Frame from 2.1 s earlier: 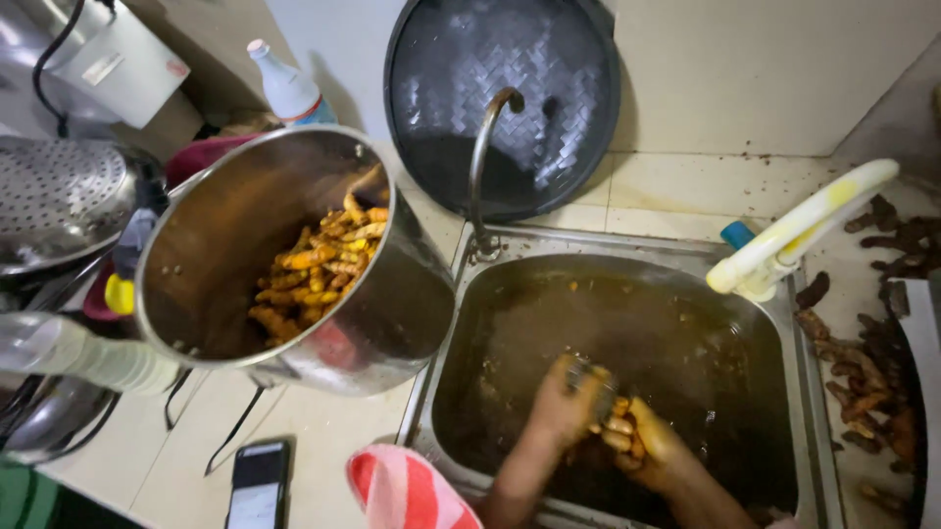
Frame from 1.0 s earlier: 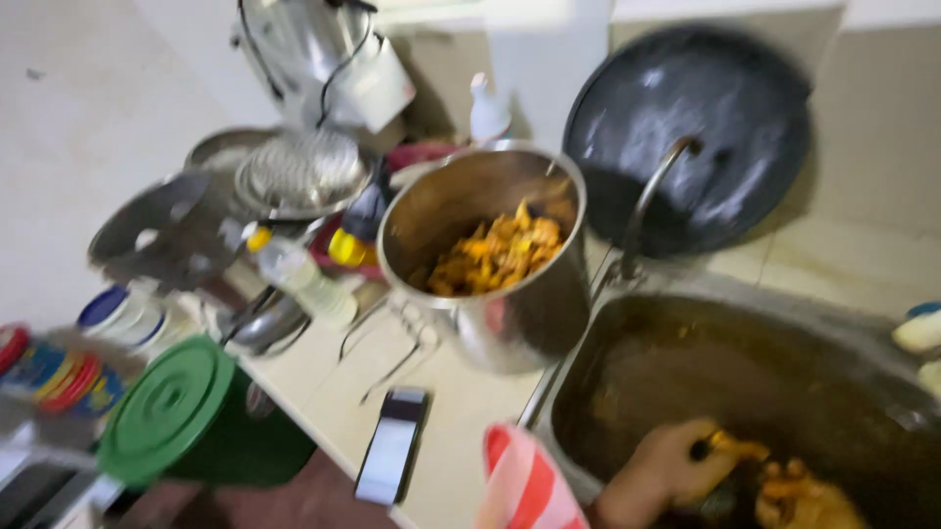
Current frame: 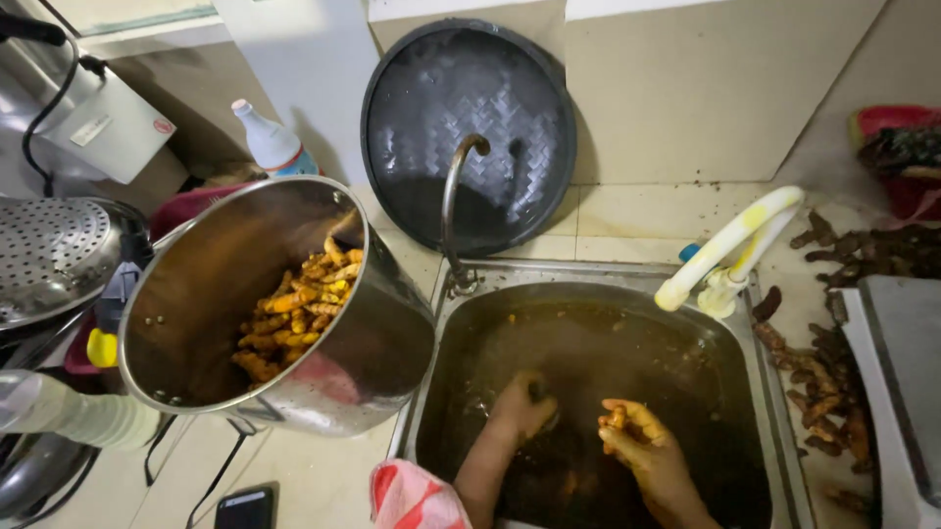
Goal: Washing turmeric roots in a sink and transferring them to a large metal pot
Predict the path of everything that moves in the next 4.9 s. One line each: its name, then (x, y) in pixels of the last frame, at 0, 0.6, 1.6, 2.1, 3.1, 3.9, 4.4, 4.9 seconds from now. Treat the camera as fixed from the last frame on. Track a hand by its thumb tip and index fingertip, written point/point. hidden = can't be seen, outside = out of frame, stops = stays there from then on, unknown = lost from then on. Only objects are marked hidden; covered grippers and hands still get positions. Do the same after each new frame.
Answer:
steel wool scrubber: (538, 394) hidden (626, 417) (584, 424) hidden hidden hidden hidden
orange turmeric root: (615, 420) (626, 433) (635, 448) (610, 424) (493, 333) hidden hidden hidden
left hand: (551, 402)/(543, 383) (598, 408)/(610, 390) (629, 433)/(621, 401) (592, 436)/(602, 399) (502, 345)/(506, 340) (599, 424)/(600, 403) (556, 430)/(546, 398) (600, 444)/(606, 415)
right hand: (603, 432)/(606, 405) (600, 438)/(607, 422) (626, 430)/(626, 442) (620, 414)/(598, 419) (637, 401)/(614, 407) (603, 423)/(599, 427) (601, 425)/(596, 422) (614, 384)/(592, 411)

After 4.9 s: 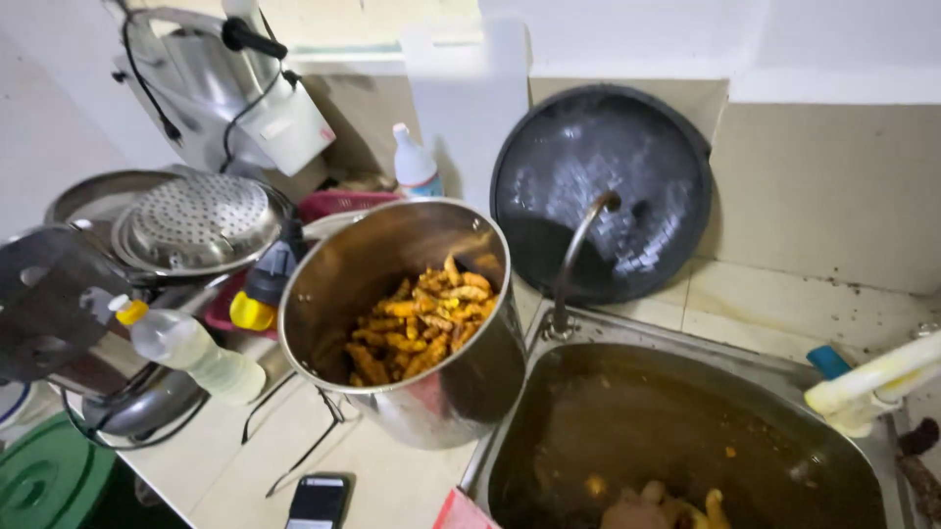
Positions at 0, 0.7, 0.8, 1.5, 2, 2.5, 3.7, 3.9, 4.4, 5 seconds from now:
steel wool scrubber: hidden hidden hidden outside (545, 440) (471, 431) hidden hidden (663, 472) (642, 420)
small turmeric root: hidden (664, 521) (662, 516) (687, 517) (537, 396) hidden hidden hidden hidden hidden
long knobby turmeric root: hidden hidden hidden hidden hidden hidden hidden outside (684, 525) (680, 497)
left hand: outside/(689, 507) (671, 522)/(658, 514) (677, 525)/(668, 513) (671, 506)/(679, 510) (535, 407)/(544, 396) (443, 364)/(497, 362) (629, 505)/(620, 473) (632, 527)/(622, 477) (672, 473)/(662, 454) (664, 431)/(650, 411)
right hand: (701, 474)/(667, 497) (719, 480)/(658, 487) (708, 483)/(659, 482) (693, 502)/(688, 510) unknown

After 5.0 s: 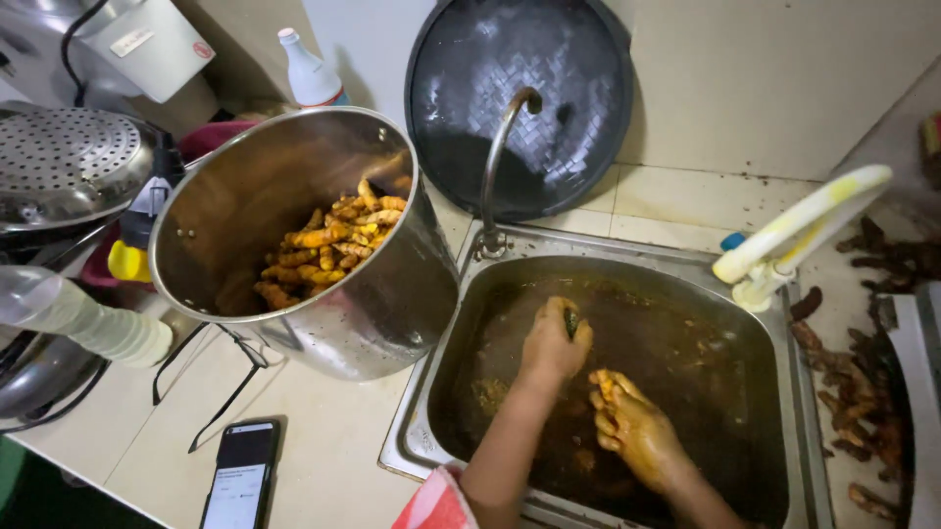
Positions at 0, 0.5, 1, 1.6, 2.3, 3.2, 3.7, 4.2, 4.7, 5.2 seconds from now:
steel wool scrubber: (570, 323) (623, 368) (592, 358) (562, 348) (627, 373) (619, 378) (614, 380) (562, 375) (547, 357) (563, 356)
long knobby turmeric root: (607, 388) (636, 407) (634, 395) (634, 388) hidden hidden (637, 388) (636, 390) (571, 365) (623, 393)
left hand: (591, 330)/(578, 314) (638, 356)/(616, 350) (627, 359)/(614, 355) (575, 358)/(548, 332) (636, 368)/(621, 355) (644, 385)/(642, 374) (625, 396)/(612, 376) (564, 349)/(569, 354) (551, 329)/(559, 342) (574, 359)/(569, 356)
right hand: (609, 389)/(597, 380) (645, 388)/(632, 410) (651, 392)/(637, 412) (638, 385)/(637, 382) (651, 394)/(637, 402) (663, 392)/(649, 391) (648, 377)/(624, 370) (634, 382)/(627, 383) (581, 354)/(568, 346) (632, 387)/(618, 379)

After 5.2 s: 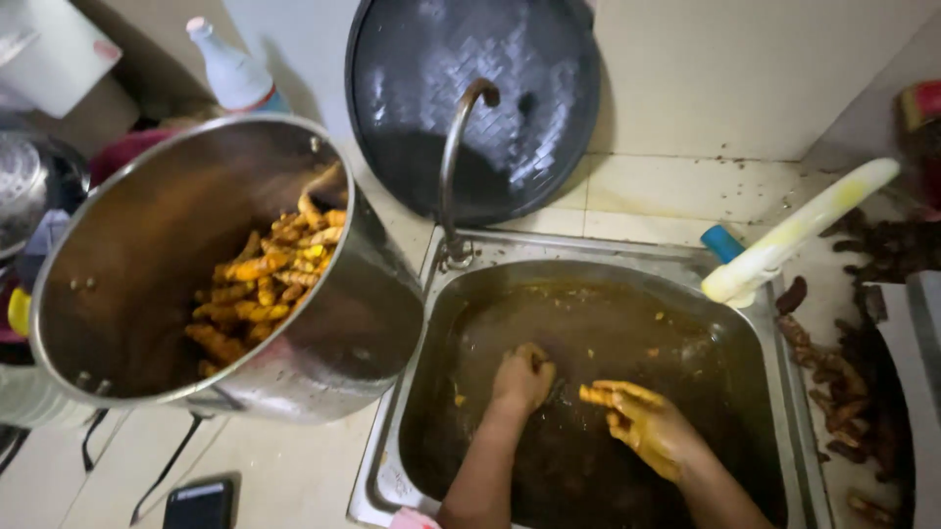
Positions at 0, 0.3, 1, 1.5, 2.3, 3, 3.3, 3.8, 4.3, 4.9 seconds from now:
steel wool scrubber: (540, 360) (537, 359) (577, 372) (540, 350) (554, 361) (568, 372) (583, 380) (607, 393) (545, 349) (565, 374)
long knobby turmeric root: (603, 397) (607, 388) (595, 399) (584, 379) (584, 386) (606, 389) (610, 376) (609, 377) (609, 377) (596, 363)
left hand: (551, 363)/(546, 359) (555, 371)/(536, 354) (587, 376)/(562, 358) (556, 350)/(546, 343) (532, 349)/(506, 329) (572, 362)/(568, 355) (544, 358)/(524, 337) (608, 387)/(606, 380) (554, 360)/(542, 344) (566, 359)/(567, 352)
right hand: (611, 391)/(597, 381) (618, 382)/(614, 392) (582, 405)/(586, 385) (591, 386)/(583, 376) (584, 392)/(578, 377) (579, 397)/(586, 384) (594, 388)/(602, 376) (601, 401)/(607, 374) (595, 386)/(608, 379) (595, 378)/(591, 360)

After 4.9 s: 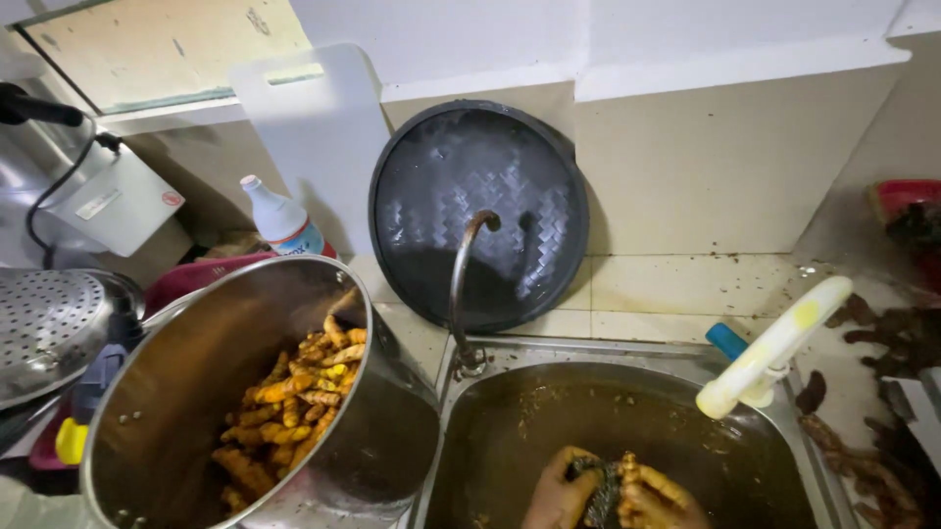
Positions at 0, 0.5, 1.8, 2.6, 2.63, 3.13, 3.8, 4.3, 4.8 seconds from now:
steel wool scrubber: (595, 489) (560, 462) hidden hidden hidden (635, 497) (600, 472) (597, 511) (344, 419)
long knobby turmeric root: (629, 473) (611, 495) (628, 510) (623, 504) (623, 497) (636, 498) (652, 500) (618, 471) (327, 345)
left hand: (595, 472)/(595, 464) (584, 454)/(568, 450) (608, 466)/(596, 458) (585, 455)/(574, 444) (572, 451)/(558, 440) (633, 475)/(627, 467) (619, 476)/(608, 461) (623, 499)/(620, 483) (288, 375)/(342, 326)
right hand: (631, 492)/(624, 469) (624, 494)/(601, 485) (629, 495)/(620, 510) (632, 494)/(608, 489) (634, 492)/(607, 482) (648, 496)/(637, 490) (658, 487)/(651, 472) (654, 478)/(632, 461) outside/(614, 521)

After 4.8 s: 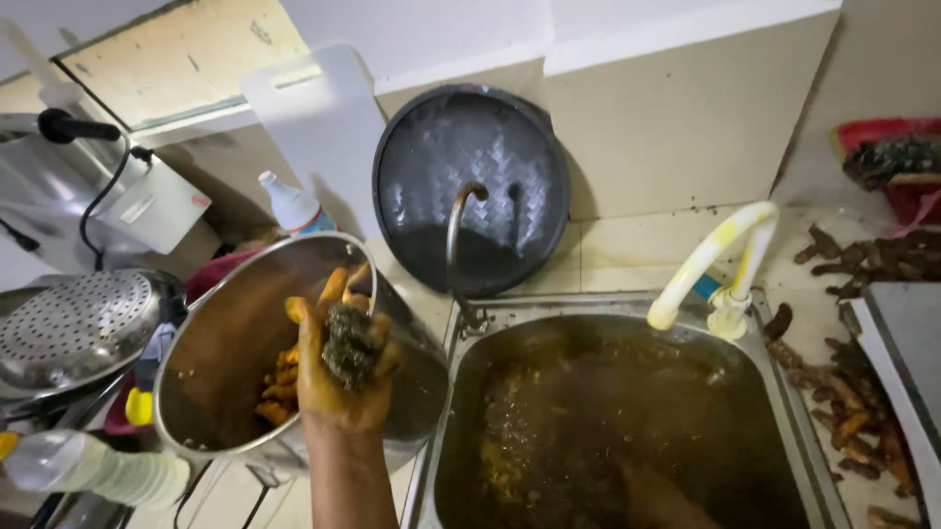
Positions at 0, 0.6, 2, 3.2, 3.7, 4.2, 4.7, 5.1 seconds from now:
steel wool scrubber: (350, 345) (548, 442) hidden hidden hidden hidden (595, 407) (610, 429)
thick turmeric root: hidden (618, 494) (650, 452) (641, 451) (624, 443) (629, 451) (625, 443) (645, 455)
left hand: (303, 309)/(344, 275) (547, 407)/(546, 407) (635, 420)/(627, 415) (635, 427)/(615, 413) (560, 404)/(538, 403) (600, 406)/(588, 407) (596, 400)/(578, 398) (616, 424)/(599, 409)
right hand: (611, 487)/(612, 460) (598, 484)/(603, 517) (650, 410)/(624, 407) (631, 430)/(625, 420) (620, 441)/(602, 430) (623, 434)/(616, 441) (622, 431)/(616, 439) (638, 438)/(633, 443)

